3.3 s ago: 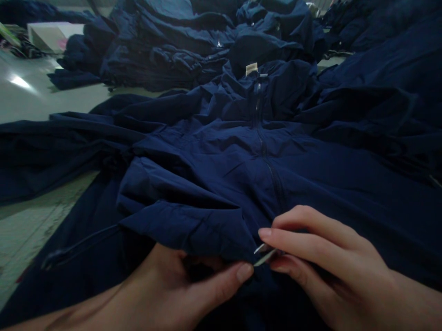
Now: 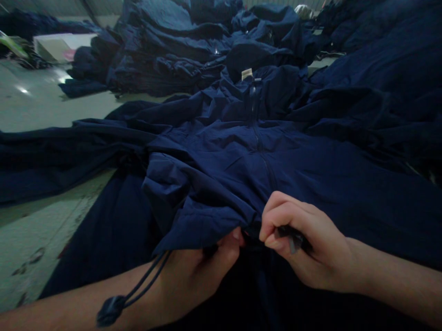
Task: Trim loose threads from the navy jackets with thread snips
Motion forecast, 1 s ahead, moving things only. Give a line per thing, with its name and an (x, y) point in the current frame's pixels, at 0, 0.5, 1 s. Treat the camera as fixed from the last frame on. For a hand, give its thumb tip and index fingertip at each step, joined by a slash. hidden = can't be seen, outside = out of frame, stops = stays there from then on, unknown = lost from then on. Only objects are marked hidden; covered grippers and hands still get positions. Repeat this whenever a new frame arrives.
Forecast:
metal thread snips: (293, 239) (311, 250) (265, 219)
right hand: (262, 242)/(265, 244) (316, 276)/(268, 228) (267, 220)/(253, 210)

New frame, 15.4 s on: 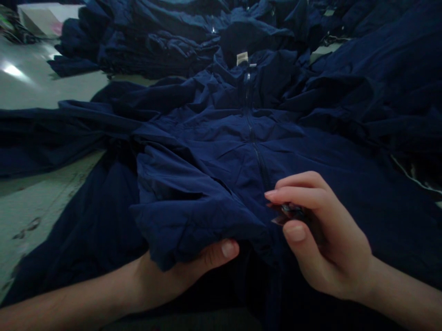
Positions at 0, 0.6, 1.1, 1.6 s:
navy zip-up jacket: hidden (256, 166) (256, 176) (249, 171)
metal thread snips: (289, 212) (289, 218) (279, 220) (267, 225)
right hand: (278, 228)/(268, 204) (267, 219)/(262, 220) (260, 227)/(254, 226) (242, 233)/(242, 229)

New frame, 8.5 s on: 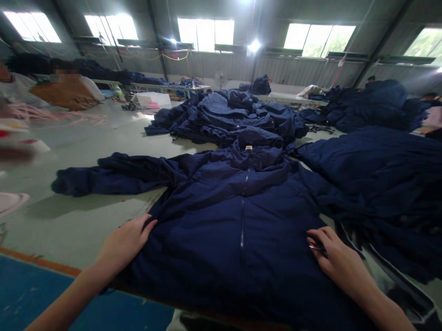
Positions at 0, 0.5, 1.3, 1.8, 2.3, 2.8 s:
navy zip-up jacket: (243, 219) (246, 204) stops
metal thread snips: (318, 246) (253, 215) hidden hidden (345, 216) (354, 274)
left hand: (155, 219)/(153, 221) (240, 181)/(243, 180) (242, 193)/(246, 185) (242, 193)/(246, 184) (272, 259)/(274, 250) (261, 212)/(268, 211)
right hand: (313, 241)/(307, 235) (260, 215)/(254, 208) unknown

